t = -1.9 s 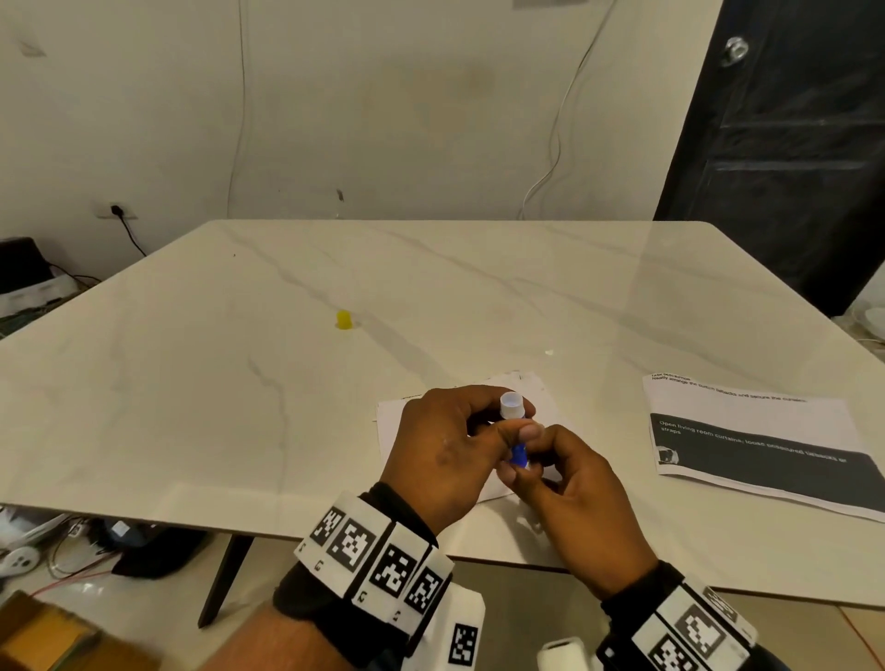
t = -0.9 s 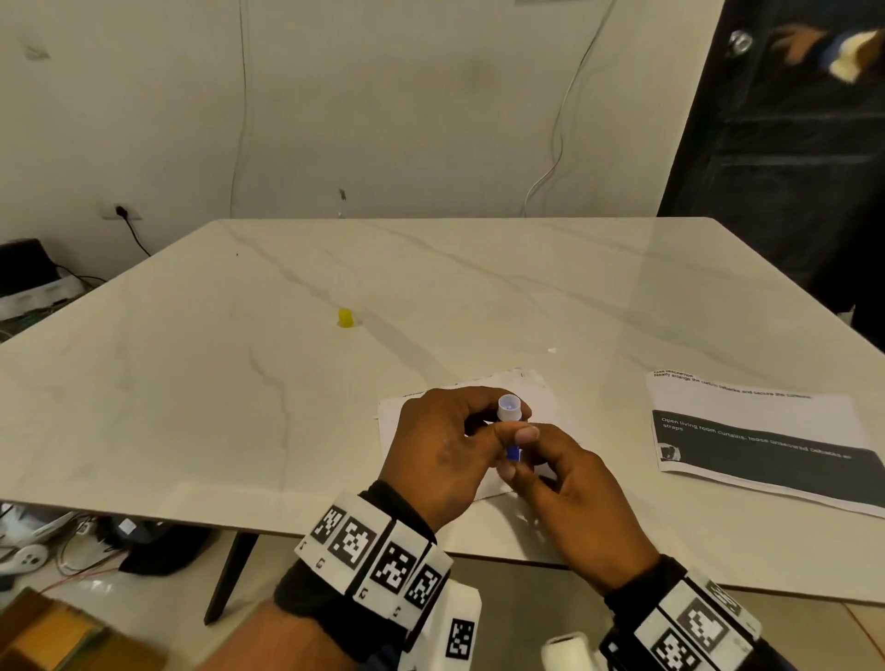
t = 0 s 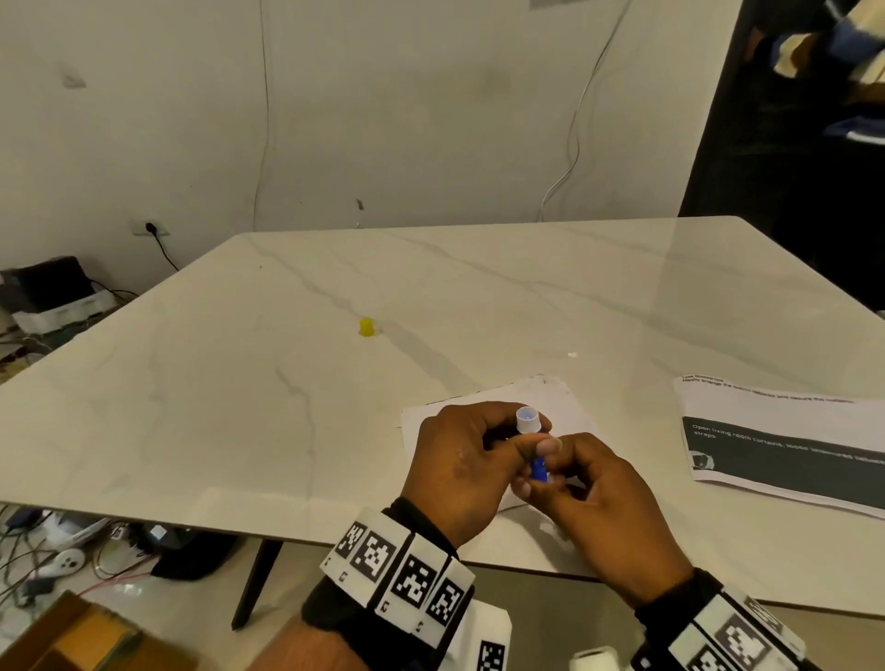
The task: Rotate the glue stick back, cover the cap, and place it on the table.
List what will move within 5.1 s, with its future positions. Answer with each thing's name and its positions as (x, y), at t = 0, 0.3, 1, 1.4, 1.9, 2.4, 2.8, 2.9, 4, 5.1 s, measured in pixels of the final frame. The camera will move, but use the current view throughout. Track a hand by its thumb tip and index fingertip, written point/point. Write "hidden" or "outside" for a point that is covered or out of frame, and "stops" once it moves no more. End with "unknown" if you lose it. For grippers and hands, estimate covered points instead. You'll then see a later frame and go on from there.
blue glue stick: (534, 444) (525, 443) (527, 446) (533, 441) (528, 446) (531, 451) (527, 452) (526, 453) (339, 399) (340, 394)
left hand: (546, 432)/(546, 424) (537, 430)/(535, 425) (549, 434)/(531, 421) (537, 440)/(544, 406) (539, 437)/(542, 409) (541, 440)/(545, 423) (532, 441)/(539, 426) (535, 443)/(536, 427) (348, 382)/(343, 382) (438, 407)/(425, 361)
right hand: (519, 481)/(536, 466) (517, 484)/(517, 472) (519, 484)/(514, 452) (530, 479)/(512, 466) (526, 486)/(510, 477) (523, 490)/(512, 467) (518, 489)/(515, 475) (518, 490)/(518, 477) (520, 485)/(518, 449) (692, 512)/(715, 428)

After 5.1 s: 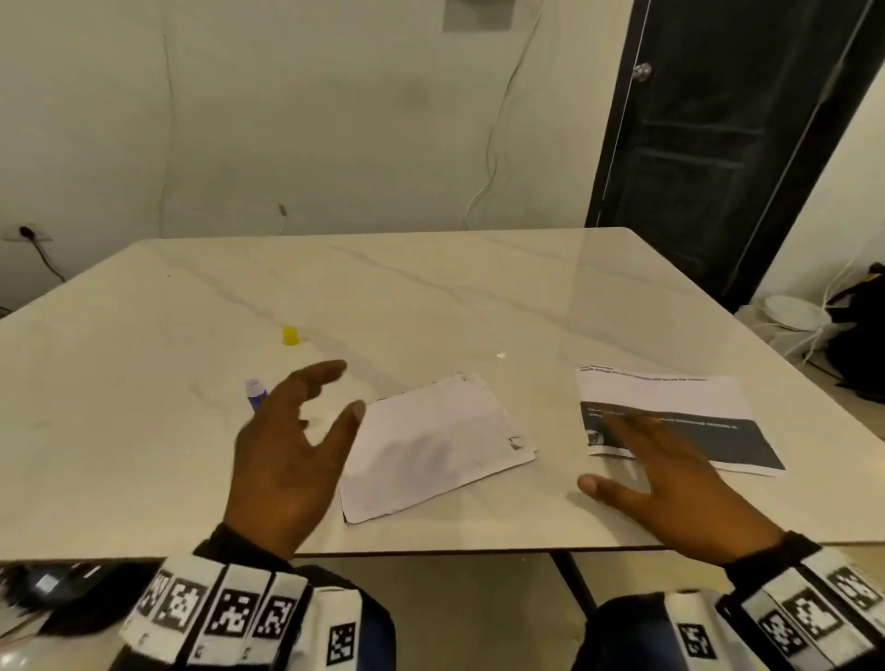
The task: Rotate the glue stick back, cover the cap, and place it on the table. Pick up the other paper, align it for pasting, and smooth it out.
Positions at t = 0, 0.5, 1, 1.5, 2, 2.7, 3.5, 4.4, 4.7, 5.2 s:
paper sheet with dark printed band and blank back: (675, 419) (625, 471) (427, 366) (419, 411) (424, 429) (427, 438) (428, 441) (429, 453) stops
left hand: (357, 405)/(343, 363) (542, 536)/(527, 429) (333, 372)/(341, 364) (331, 428)/(327, 426) (337, 438)/(331, 448) (340, 449)/(337, 456) (354, 462)/(347, 441) (376, 504)/(354, 431) (365, 508)/(333, 422) (366, 511)/(319, 408)
right hand: (580, 479)/(601, 408) (662, 525)/(612, 494) (530, 381)/(527, 360) (500, 391)/(514, 416) (499, 408)/(525, 432) (494, 425)/(518, 436) (497, 426)/(518, 431) (461, 489)/(496, 455) (504, 479)/(532, 450) (332, 484)/(370, 452)

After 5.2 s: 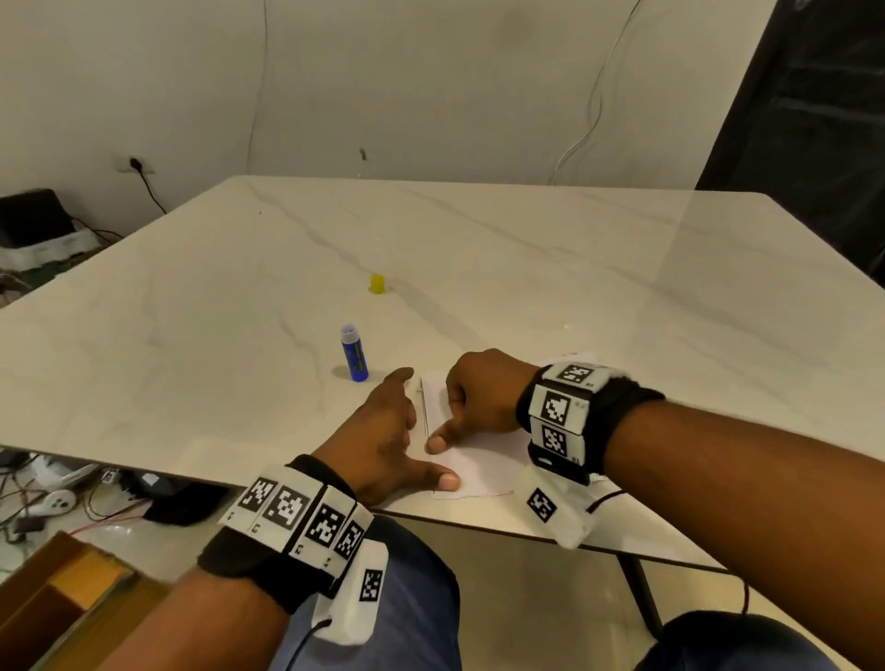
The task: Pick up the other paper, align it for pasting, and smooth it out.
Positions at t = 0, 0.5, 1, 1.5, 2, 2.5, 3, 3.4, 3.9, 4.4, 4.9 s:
left hand: (459, 481)/(412, 366) (461, 478)/(423, 361) (459, 485)/(434, 375) (464, 482)/(434, 375) (467, 481)/(437, 374) (463, 478)/(439, 379) (469, 482)/(436, 399) (468, 480)/(439, 372) (459, 473)/(436, 376) (467, 482)/(437, 391) (445, 454)/(426, 384)
right hand: (423, 447)/(460, 418) (419, 362)/(459, 359) (451, 468)/(442, 377) (588, 434)/(587, 353) (601, 524)/(596, 402) (457, 601)/(462, 458) (642, 547)/(630, 446) (569, 410)/(579, 363) (447, 481)/(459, 398) (606, 497)/(598, 407) (611, 487)/(600, 404)

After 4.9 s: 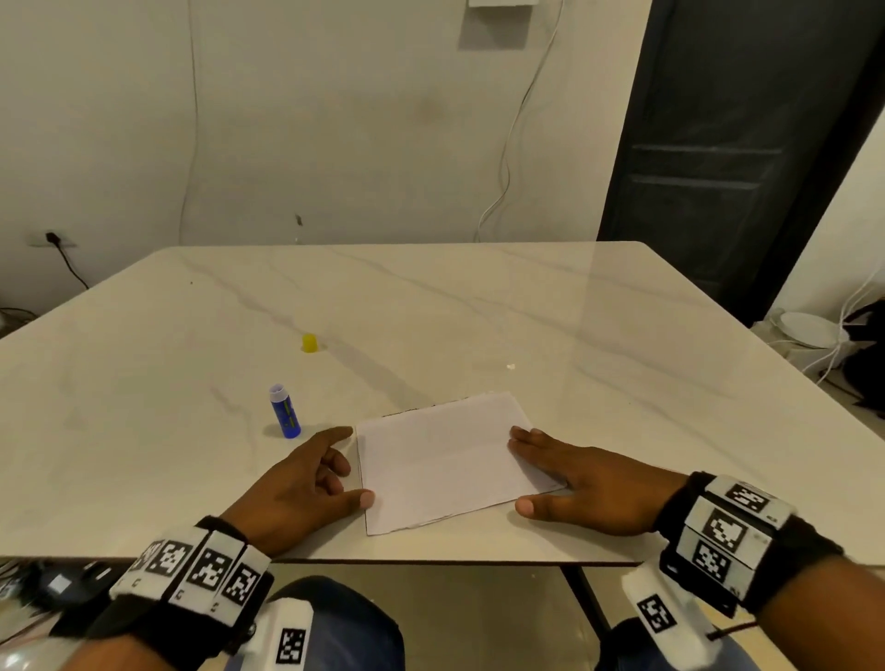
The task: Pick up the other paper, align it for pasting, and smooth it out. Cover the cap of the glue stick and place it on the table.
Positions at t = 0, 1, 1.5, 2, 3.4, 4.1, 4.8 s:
blue glue stick: (285, 412) (285, 412) (285, 412) (283, 414) (423, 417) (349, 391) (296, 392)
yellow glue stick cap: (310, 342) (310, 342) (334, 349) (371, 359) (466, 394) (356, 364) (288, 369)
left hand: (374, 495)/(355, 431) (307, 459)/(264, 418) (308, 453)/(262, 411) (297, 422)/(288, 430) (429, 423)/(428, 400) (367, 413)/(350, 403) (310, 403)/(290, 400)
right hand: (518, 502)/(509, 431) (310, 344)/(293, 317) (326, 363)/(325, 355) (370, 369)/(356, 356) (474, 403)/(455, 381) (462, 462)/(451, 405) (493, 535)/(479, 477)

